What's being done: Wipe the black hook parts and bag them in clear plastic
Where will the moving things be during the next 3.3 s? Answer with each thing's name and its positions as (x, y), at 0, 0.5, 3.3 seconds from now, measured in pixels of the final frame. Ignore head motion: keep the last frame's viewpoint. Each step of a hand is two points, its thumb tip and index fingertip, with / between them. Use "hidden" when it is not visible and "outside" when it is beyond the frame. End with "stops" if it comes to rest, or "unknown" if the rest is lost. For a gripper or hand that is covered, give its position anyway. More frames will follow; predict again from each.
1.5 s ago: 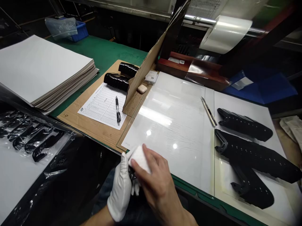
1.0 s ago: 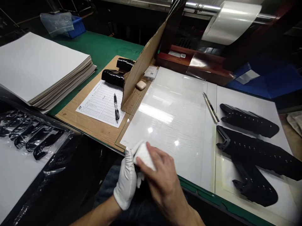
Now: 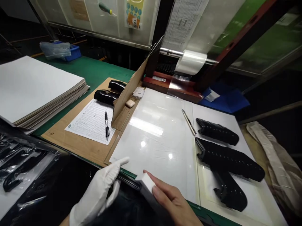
white sponge pad: (148, 188) (155, 174) (131, 177)
black hook part: (128, 181) (136, 173) hidden
left hand: (131, 174)/(136, 166) (128, 162)/(135, 162) unknown
right hand: (150, 188)/(143, 175) (152, 178)/(150, 162) (138, 183)/(127, 170)

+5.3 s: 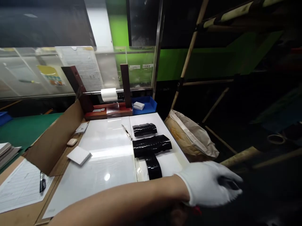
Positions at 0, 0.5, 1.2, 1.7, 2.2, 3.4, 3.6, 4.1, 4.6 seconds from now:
black hook part: (229, 183) (151, 180) (85, 176) (67, 187) (101, 170) (105, 166) stops
black hook part: hidden hidden hidden hidden hidden hidden hidden (112, 187) (52, 219)
clear plastic film bag: (113, 110) (113, 110) (114, 121) (110, 131) (105, 167) (106, 164) stops
roll of clear plastic: (109, 95) (109, 95) (109, 95) (99, 98) (89, 103) (109, 96) stops

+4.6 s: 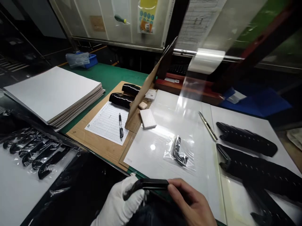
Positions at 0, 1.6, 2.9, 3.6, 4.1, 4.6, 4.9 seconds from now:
white sponge pad: (148, 119) (153, 198) (165, 172) (174, 180) (183, 183) (168, 200) (165, 200)
black hook part: (147, 185) (159, 179) (150, 185) (155, 185) (160, 184) (157, 203) (156, 201)
left hand: (146, 186)/(146, 197) (152, 194)/(154, 181) (141, 172)/(155, 179) (148, 173)/(155, 171) (154, 176)/(157, 175) (154, 179)/(155, 175) (156, 180)/(159, 179)
right hand: (170, 183)/(166, 185) (160, 200)/(154, 188) (162, 191)/(153, 175) (169, 196)/(164, 176) (176, 196)/(173, 178) (178, 206)/(164, 188) (179, 208)/(166, 189)

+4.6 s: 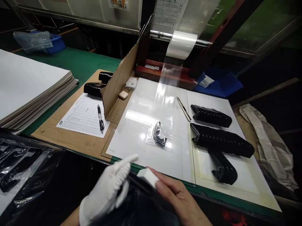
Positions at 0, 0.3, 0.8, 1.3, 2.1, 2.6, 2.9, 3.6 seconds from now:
white sponge pad: (149, 178) (146, 178) (157, 157) (158, 156) (156, 164) (137, 186) (132, 174) (129, 166)
black hook part: (138, 182) (136, 181) (139, 169) (139, 168) (135, 176) (138, 164) (140, 158) (117, 180)
left hand: (132, 163)/(137, 160) (135, 163)/(141, 162) (139, 159)/(144, 180) (141, 165)/(142, 180) (137, 162)/(139, 189) (152, 181)/(155, 178) (128, 155)/(135, 175) (130, 167)/(135, 156)
right hand: (153, 180)/(143, 169) (155, 181)/(145, 169) (155, 169)/(151, 153) (157, 169)/(147, 155) (158, 174)/(152, 157) (146, 200)/(140, 182) (137, 184)/(125, 174) (134, 168)/(124, 157)

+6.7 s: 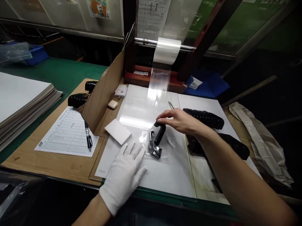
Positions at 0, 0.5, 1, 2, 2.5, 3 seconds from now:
cream utility knife: (171, 105) (171, 104) (178, 106) (170, 102) (167, 105) (167, 105)
left hand: (145, 164)/(147, 147) (158, 142)/(159, 132) (160, 132)/(160, 117) (151, 104)/(152, 99) (156, 125)/(156, 119) (158, 145)/(142, 152)
right hand: (159, 118)/(158, 120) (165, 109)/(166, 108) (172, 103)/(175, 101) (168, 106)/(167, 103) (170, 126)/(169, 118) (173, 143)/(167, 146)

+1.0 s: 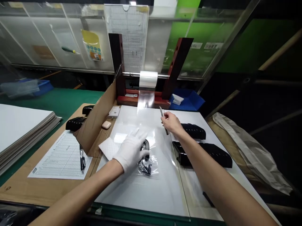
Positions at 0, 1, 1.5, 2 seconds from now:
cream utility knife: (164, 120) (157, 118) (152, 121) (152, 121)
left hand: (147, 146)/(147, 132) (140, 121)/(140, 116) (143, 140)/(143, 134) (144, 159)/(131, 167)
right hand: (158, 118)/(160, 116) (155, 121)/(155, 118) (154, 140)/(153, 132) (158, 155)/(153, 159)

